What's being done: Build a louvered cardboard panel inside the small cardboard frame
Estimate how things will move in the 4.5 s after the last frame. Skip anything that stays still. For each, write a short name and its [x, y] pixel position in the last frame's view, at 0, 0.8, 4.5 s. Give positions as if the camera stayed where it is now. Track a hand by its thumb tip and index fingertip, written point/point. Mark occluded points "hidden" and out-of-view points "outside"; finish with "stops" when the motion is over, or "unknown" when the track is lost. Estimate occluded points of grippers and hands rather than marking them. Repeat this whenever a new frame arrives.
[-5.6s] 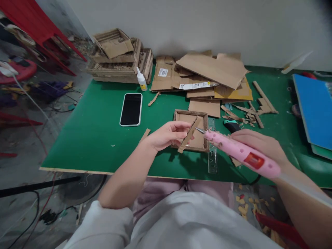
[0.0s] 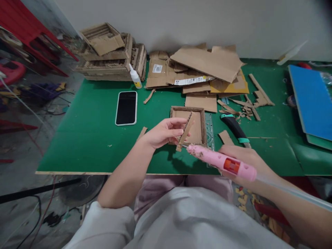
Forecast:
pink hot glue gun: [224, 163] [221, 168] [230, 157]
right hand: [217, 162]/[224, 166] [217, 167]/[224, 171] [220, 159]/[233, 164]

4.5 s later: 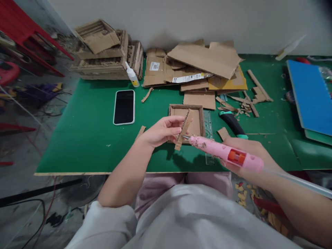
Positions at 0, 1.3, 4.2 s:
pink hot glue gun: [228, 154] [232, 156] [226, 162]
right hand: [218, 156]/[231, 160] [220, 160]/[231, 164] [220, 163]/[231, 169]

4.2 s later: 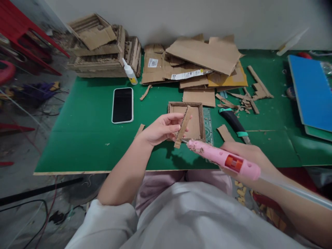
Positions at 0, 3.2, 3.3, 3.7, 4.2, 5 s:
pink hot glue gun: [226, 159] hidden hidden [268, 129] [269, 130] [266, 130]
narrow corrugated cardboard strip: [183, 127] [180, 125] [179, 122] [175, 121] hidden hidden
left hand: [182, 128]/[189, 116] [182, 125]/[184, 116] [180, 121]/[180, 113] [180, 116]/[175, 109] [180, 120]/[176, 120] [179, 120]/[174, 120]

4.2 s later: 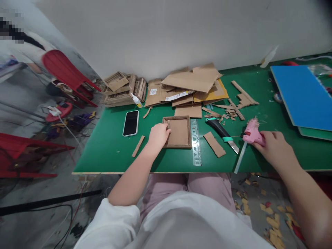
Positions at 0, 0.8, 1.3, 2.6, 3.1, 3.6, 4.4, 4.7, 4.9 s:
small square cardboard frame: [176, 132] [176, 132] [176, 132] [177, 134] [176, 140] stops
left hand: [171, 130]/[168, 131] [170, 131]/[167, 131] [170, 131]/[167, 131] [161, 142]/[161, 133] [161, 137]/[162, 137] [162, 138]/[163, 136] stops
right hand: [254, 141]/[258, 134] [252, 142]/[261, 136] [252, 141]/[260, 135] [183, 121]/[182, 119] [181, 127]/[179, 125] [177, 126]/[174, 126] stops

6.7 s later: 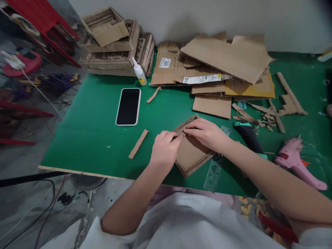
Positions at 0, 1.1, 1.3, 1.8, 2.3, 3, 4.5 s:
pink hot glue gun: [295, 159] [295, 159] [295, 159] [295, 159] [295, 159] [295, 159] outside
narrow corrugated cardboard strip: [185, 130] [185, 131] [179, 146] stops
left hand: [180, 140]/[183, 136] [183, 143]/[186, 135] [172, 140]/[176, 127] [164, 161]/[168, 150] [180, 178]/[178, 165] [178, 175]/[179, 165] [179, 163]/[184, 155]
right hand: [191, 132]/[184, 132] [203, 133]/[191, 130] [223, 130]/[212, 122] [215, 146]/[210, 137] [185, 132]/[181, 130] [182, 131]/[179, 131] [326, 195]/outside

